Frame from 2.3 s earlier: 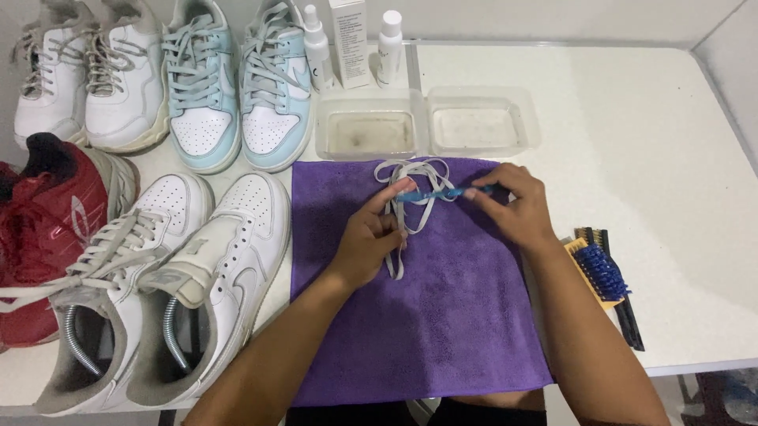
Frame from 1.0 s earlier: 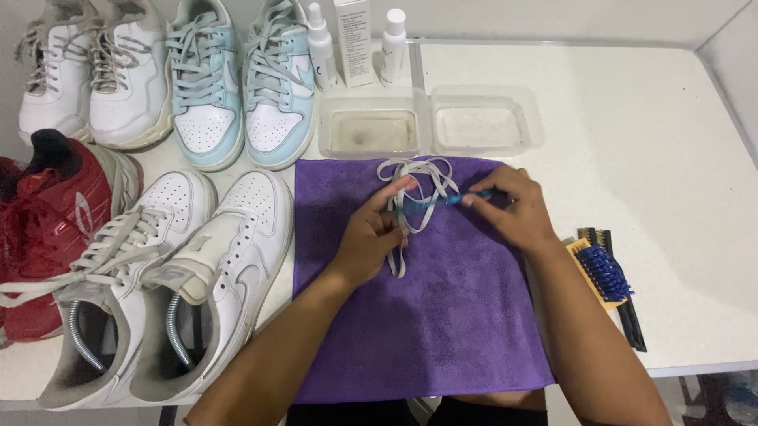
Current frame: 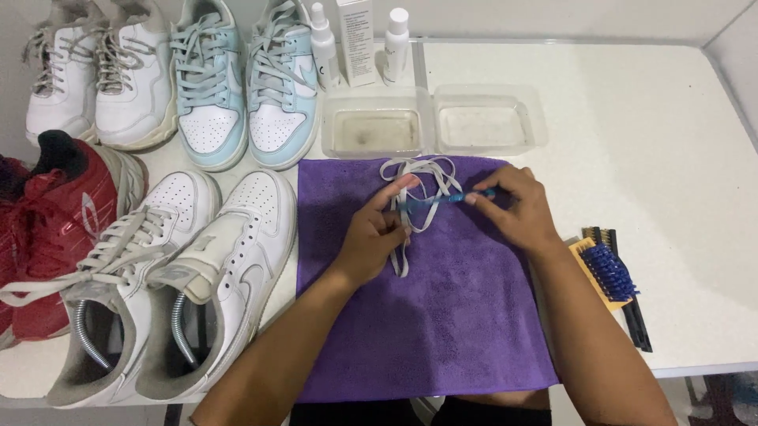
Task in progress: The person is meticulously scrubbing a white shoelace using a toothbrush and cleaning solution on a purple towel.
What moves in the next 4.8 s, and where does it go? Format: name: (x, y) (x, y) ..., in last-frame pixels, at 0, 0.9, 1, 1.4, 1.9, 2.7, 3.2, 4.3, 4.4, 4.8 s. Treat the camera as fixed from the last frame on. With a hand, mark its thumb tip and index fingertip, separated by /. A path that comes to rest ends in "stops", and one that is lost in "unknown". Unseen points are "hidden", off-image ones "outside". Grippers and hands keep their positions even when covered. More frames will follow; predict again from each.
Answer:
blue toothbrush: (455, 198) (451, 207) (458, 192) (456, 204) (466, 184) (456, 180) (457, 179) (454, 183) (450, 191) (437, 212)
white shoelace: (406, 200) (409, 200) (408, 204) (407, 201) (406, 202) (408, 195) (403, 201) (409, 203) (413, 205) (410, 184)
left hand: (407, 230)/(408, 173) (411, 233)/(412, 177) (411, 231)/(412, 170) (411, 234)/(412, 176) (405, 234)/(404, 176) (405, 224)/(417, 202) (404, 219)/(404, 181) (406, 228)/(412, 182) (413, 233)/(421, 188) (414, 224)/(423, 184)
right hand: (466, 196)/(474, 187) (460, 206)/(470, 197) (469, 192)/(479, 184) (466, 201)/(475, 192) (479, 185)/(488, 177) (469, 185)/(479, 184) (470, 183)/(480, 184) (464, 195)/(470, 180) (449, 211)/(454, 191) (429, 224)/(424, 214)

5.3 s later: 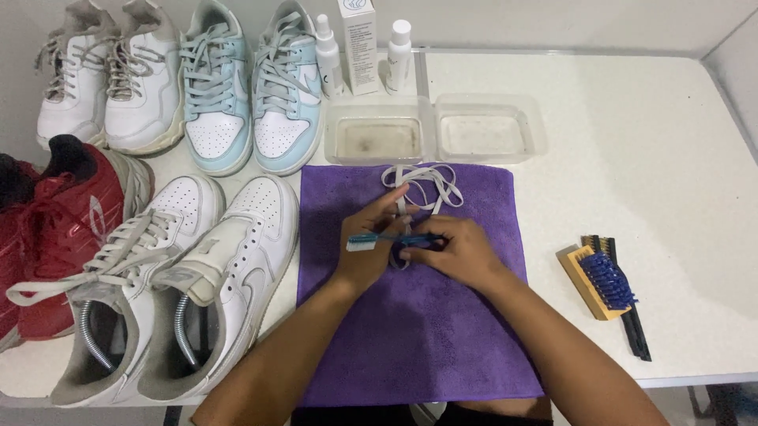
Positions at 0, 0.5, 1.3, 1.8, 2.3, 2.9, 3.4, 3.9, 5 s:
blue toothbrush: (400, 239) (418, 258) (487, 219) (494, 246) (456, 216) (471, 214) (493, 205) (486, 208) (519, 188)
white shoelace: (406, 205) (402, 211) (412, 209) (409, 217) (415, 223) (435, 234) (444, 233) (443, 239) (440, 220)
left hand: (409, 218)/(410, 186) (379, 200)/(371, 168) (347, 191)/(325, 161) (357, 191)/(328, 161) (420, 232)/(404, 180) (437, 259)/(439, 206) (441, 259)/(447, 210) (445, 270)/(457, 218) (427, 238)/(429, 212)
right hand: (406, 254)/(411, 239) (417, 258)/(409, 253) (448, 242)/(459, 237) (461, 264)/(459, 277) (436, 225)/(435, 235) (430, 229)/(430, 226) (446, 210)/(447, 207) (448, 213)/(446, 211) (469, 190)/(468, 187)

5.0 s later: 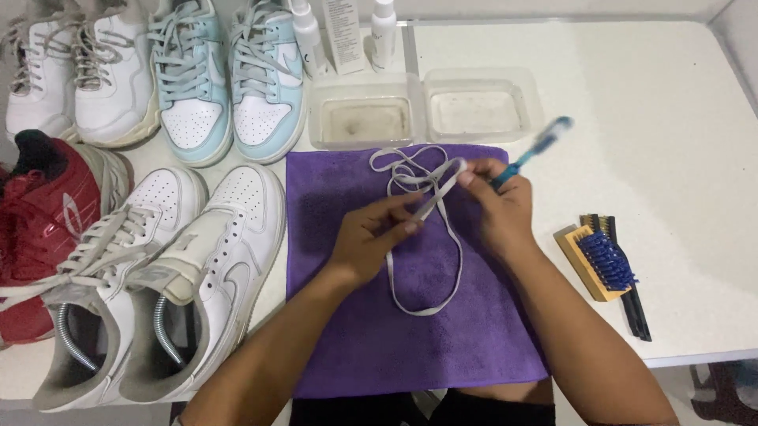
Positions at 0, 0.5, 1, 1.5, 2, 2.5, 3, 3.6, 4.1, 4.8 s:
blue toothbrush: (513, 169) (518, 174) (497, 180) (492, 182) (492, 182) (489, 180) (430, 202) (441, 199) (437, 202) (453, 192)
white shoelace: (431, 206) (436, 215) (436, 210) (436, 210) (436, 208) (436, 207) (415, 223) stops
left hand: (418, 225)/(419, 197) (425, 244)/(435, 203) (428, 246)/(444, 202) (432, 242)/(442, 211) (422, 240)/(445, 213) (425, 242)/(452, 211) (408, 227)/(409, 169) (406, 229)/(405, 174) (404, 227)/(405, 174) (400, 226)/(399, 168)
right hand: (460, 173)/(460, 170) (466, 173)/(466, 169) (453, 180)/(455, 174) (450, 182)/(451, 175) (451, 182)/(452, 174) (449, 180)/(450, 172) (443, 199)/(451, 174) (451, 194)/(471, 183) (443, 198)/(463, 186) (462, 191)/(474, 180)

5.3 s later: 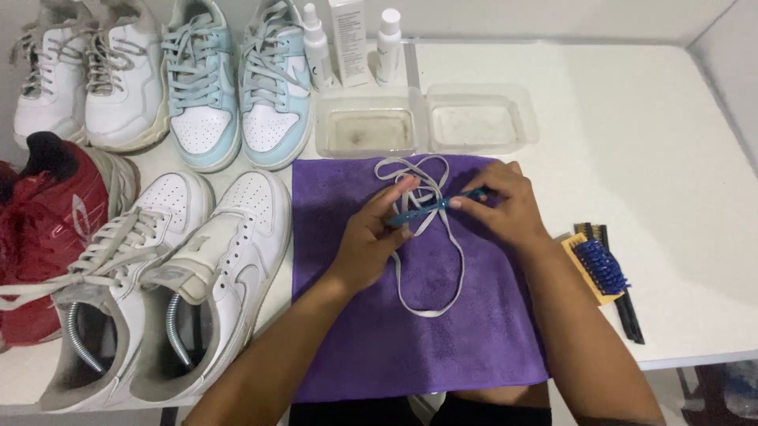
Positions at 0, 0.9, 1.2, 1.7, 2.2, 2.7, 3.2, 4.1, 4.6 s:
blue toothbrush: (442, 205) (448, 194) (447, 195) (454, 195) (447, 195) (441, 195) (467, 180) (456, 194) (492, 182)
white shoelace: (423, 225) (424, 222) (425, 223) (425, 223) (425, 224) (424, 223) (426, 222) (427, 225) (437, 215)
left hand: (410, 233)/(411, 175) (408, 232)/(410, 178) (409, 231)/(409, 176) (397, 224)/(399, 166) (400, 228)/(402, 172) (403, 230)/(406, 176) (401, 230)/(401, 178) (420, 244)/(413, 177) (424, 236)/(434, 210)
right hand: (448, 202)/(462, 192) (457, 193)/(471, 185) (458, 192)/(473, 184) (462, 192)/(481, 186) (454, 191)/(473, 185) (452, 195)/(471, 185) (478, 180)/(498, 174) (427, 216)/(441, 227) (446, 183)/(445, 194)

